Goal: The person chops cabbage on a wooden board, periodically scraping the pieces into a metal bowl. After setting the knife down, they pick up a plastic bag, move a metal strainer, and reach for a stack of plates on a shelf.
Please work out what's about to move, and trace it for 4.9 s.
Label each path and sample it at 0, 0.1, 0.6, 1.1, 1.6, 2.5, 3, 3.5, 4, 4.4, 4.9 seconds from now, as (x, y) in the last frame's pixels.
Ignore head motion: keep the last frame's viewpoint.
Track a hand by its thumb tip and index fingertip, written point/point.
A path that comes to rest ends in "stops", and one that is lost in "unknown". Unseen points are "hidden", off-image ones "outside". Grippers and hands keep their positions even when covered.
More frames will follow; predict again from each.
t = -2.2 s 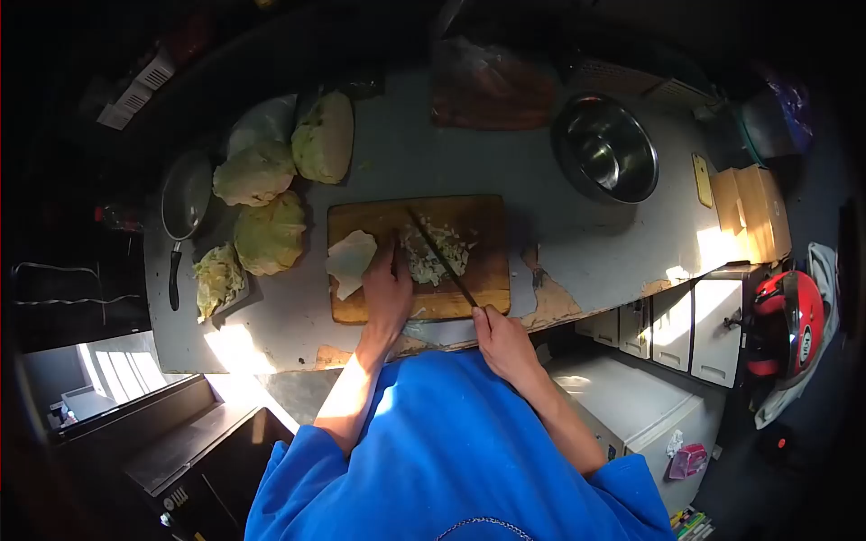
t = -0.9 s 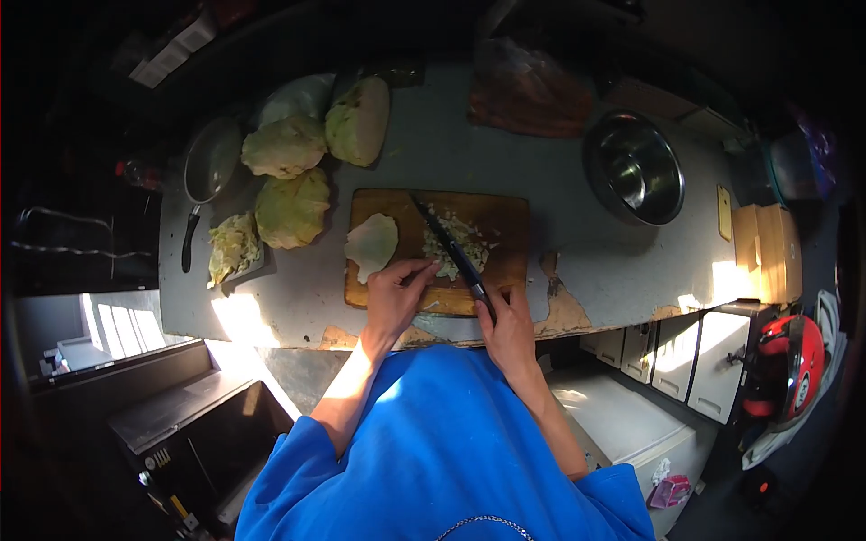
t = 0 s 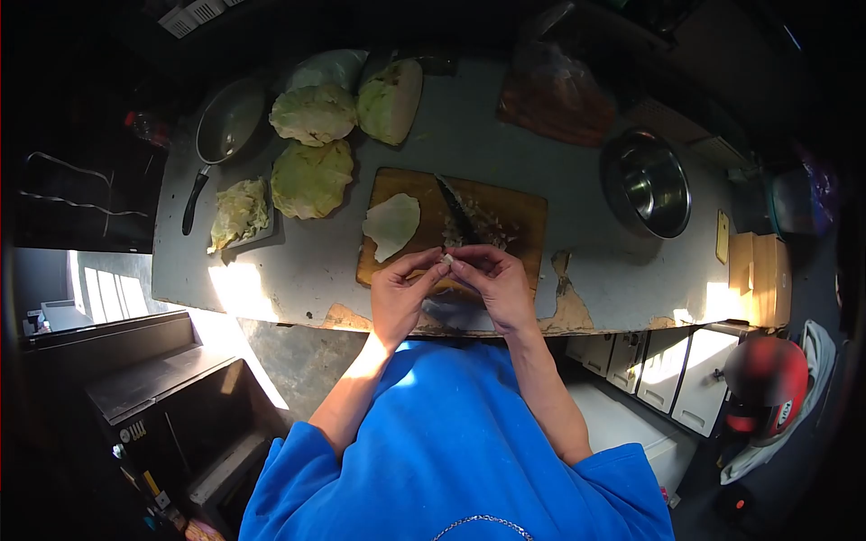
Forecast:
black-bladed kitchen knife: (467, 231) (467, 231) (467, 231) (482, 250) (527, 266) (517, 287) (527, 290) (515, 285) (508, 274) stops
pile of chopped cabbage: (476, 226) (476, 226) (476, 226) (476, 226) (491, 237) (480, 220) (492, 239) stops
left hand: (444, 269)/(442, 250) (440, 268)/(439, 250) (249, 232)/(248, 218) (436, 266)/(443, 252) (482, 237)/(478, 201) (497, 241)/(498, 243) (483, 230)/(476, 216) (482, 264)/(470, 218) (488, 249)/(485, 214) (487, 245)/(487, 219) (481, 243)/(480, 225)
right hand: (456, 260)/(451, 250) (451, 263)/(451, 247) (458, 266)/(469, 248) (489, 277)/(502, 260) (529, 296)/(530, 286) (531, 306)/(517, 310) (532, 323)/(522, 317) (523, 314)/(526, 297) (516, 304)/(514, 295) stops

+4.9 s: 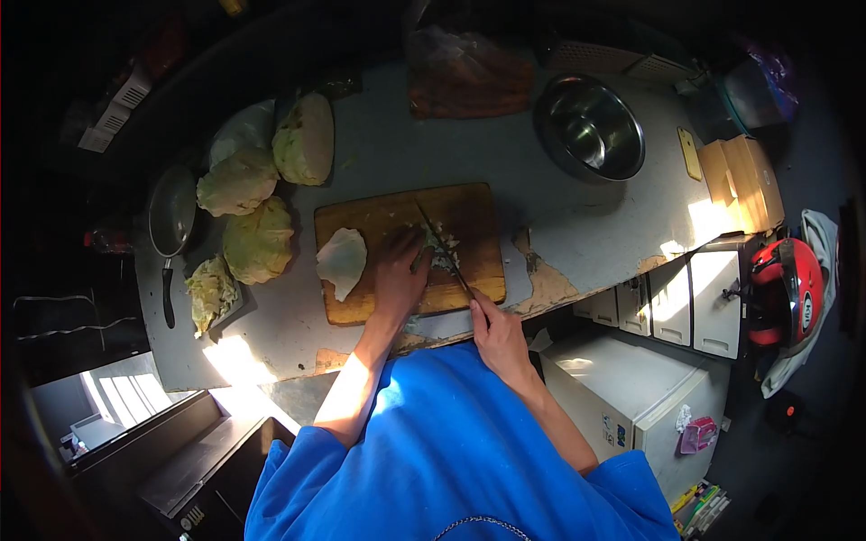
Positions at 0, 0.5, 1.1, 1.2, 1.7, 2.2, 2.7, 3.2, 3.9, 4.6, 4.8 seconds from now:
black-bladed kitchen knife: (459, 275) (459, 274) (463, 273) (460, 274) (463, 271) (454, 275) (447, 275) (440, 277) stops
left hand: (430, 251)/(423, 234) (426, 248)/(422, 231) (425, 236)/(422, 229) (425, 236)/(424, 233) (417, 242)/(415, 228) (421, 268)/(408, 240) (413, 268)/(406, 245) (413, 269)/(406, 247) (411, 269)/(413, 255) stops
right hand: (476, 303)/(473, 291) (476, 305)/(474, 293) (479, 305)/(475, 298) (476, 306)/(472, 299) (477, 303)/(474, 296) (469, 306)/(467, 293) (464, 306)/(465, 295) (459, 308)/(457, 295) stops

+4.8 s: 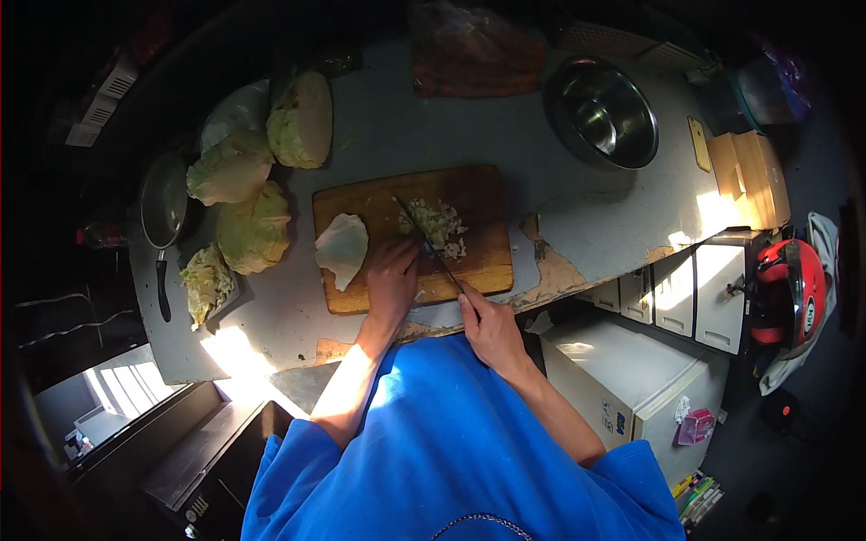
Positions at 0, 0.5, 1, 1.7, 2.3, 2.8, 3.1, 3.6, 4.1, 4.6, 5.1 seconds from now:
black-bladed kitchen knife: (444, 266) (457, 262) (454, 265) (439, 268) (433, 269) (449, 261) (456, 261) (464, 268) (464, 268) (476, 267) (488, 265)
left hand: (416, 255)/(418, 243) (417, 254)/(417, 241) (407, 257)/(400, 241) (407, 251)/(399, 232) (406, 254)/(380, 224) (410, 249)/(392, 222) (405, 241)/(394, 216) (440, 248)/(421, 228) (437, 245)/(422, 225) (406, 247)/(409, 236) (442, 245)/(419, 243)
right hand: (462, 296)/(462, 282) (476, 292)/(474, 280) (473, 300)/(471, 288) (459, 298)/(457, 284) (455, 302)/(454, 289) (469, 295)/(468, 282) (475, 295)/(473, 283) (479, 296)/(468, 291) (486, 291)/(467, 294) (497, 287)/(478, 290) (508, 298)/(511, 269)

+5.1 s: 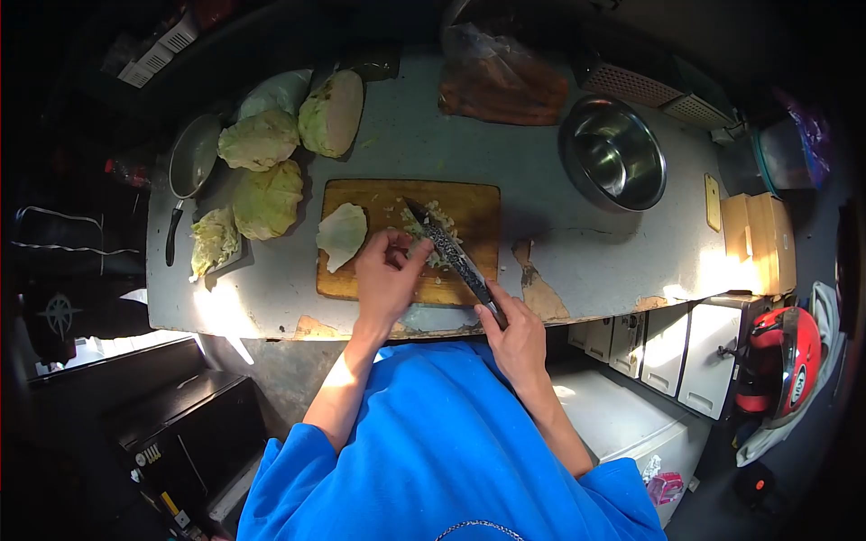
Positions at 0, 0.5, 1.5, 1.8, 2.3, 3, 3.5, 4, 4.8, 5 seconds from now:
black-bladed kitchen knife: (470, 275) (469, 281) (493, 278) (544, 272) (544, 282) (543, 258) (496, 273) (477, 266) (476, 264) (467, 269)
left hand: (429, 246)/(409, 241) (425, 232)/(393, 215) (419, 241)/(394, 230) (409, 280)/(399, 274) (469, 290)/(464, 276) (508, 276)/(506, 271) (433, 286)/(426, 277) (425, 260)/(411, 242) (441, 244)/(439, 230) (439, 249)/(438, 239)
right hand: (482, 309)/(491, 283) (487, 320)/(494, 289) (508, 319)/(516, 291) (547, 320)/(557, 296) (554, 316)/(550, 302) (559, 302)/(557, 286) (524, 309)/(517, 296) (497, 302)/(492, 288) (488, 303)/(487, 293) (480, 307)/(480, 297)

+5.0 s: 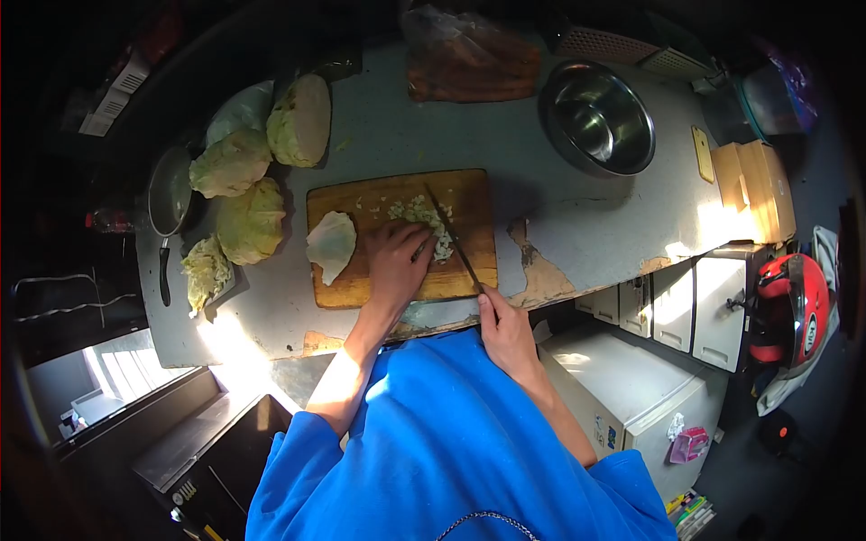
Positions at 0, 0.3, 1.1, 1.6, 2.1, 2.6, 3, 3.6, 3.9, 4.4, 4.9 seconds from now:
black-bladed kitchen knife: (464, 260) (462, 263) (470, 271) (478, 274) (479, 272) (482, 275) (500, 255) (484, 246) (494, 257) (441, 293) (445, 293)
left hand: (432, 244)/(429, 234) (428, 241)/(424, 230) (427, 243)/(426, 246) (427, 235)/(425, 233) (422, 217)/(417, 213) (451, 247)/(451, 243) (413, 249)/(405, 231) (419, 223)/(383, 191) (428, 249)/(391, 209) (433, 240)/(412, 205) (431, 236)/(420, 202)
right hand: (483, 298)/(482, 286) (478, 295)/(478, 286) (484, 302)/(469, 298) (496, 304)/(478, 303) (501, 306)/(491, 310) (504, 301)/(478, 300) (513, 279)/(504, 281) (507, 275)/(507, 276) (512, 287)/(512, 290) (451, 311)/(447, 318) (454, 317)/(449, 325)

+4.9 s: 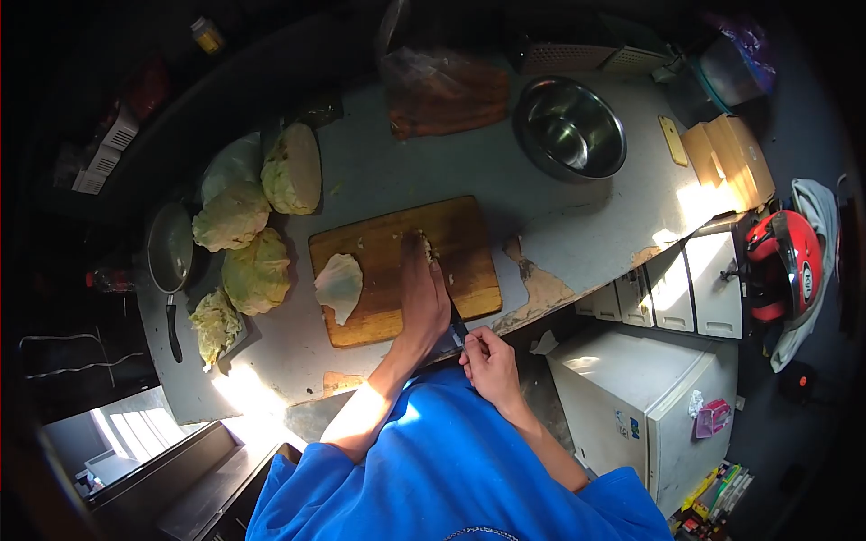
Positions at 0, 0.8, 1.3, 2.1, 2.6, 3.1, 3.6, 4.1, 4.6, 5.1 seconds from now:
black-bladed kitchen knife: (453, 316) (485, 288) (515, 259) (478, 271) (483, 263) (485, 266) (485, 266) (490, 271) (461, 303) (472, 305)
stainless steel bowl: (570, 128) (570, 128) (570, 128) (570, 128) (570, 128) (569, 134) (539, 182) stops
pile of chopped cabbage: (424, 253) (422, 268) (423, 270) (424, 275) (422, 275) (422, 275) (422, 275) (422, 275) (429, 266) (424, 254)
left hand: (434, 264)/(420, 234) (390, 251)/(376, 226) (392, 256)/(386, 236) (412, 250)/(412, 234) (448, 274)/(433, 250) (447, 278)/(442, 259) (425, 273)/(414, 248) (436, 301)/(391, 264) (436, 274)/(416, 247) (438, 265)/(425, 239)
right hand: (467, 337)/(463, 345) (509, 310)/(512, 309) (523, 293)/(528, 290) (496, 293)/(496, 292) (510, 280)/(511, 268) (569, 183)/(570, 169) (544, 264)/(555, 243) (520, 301)/(523, 287) (487, 333)/(490, 318) (502, 335)/(505, 319)

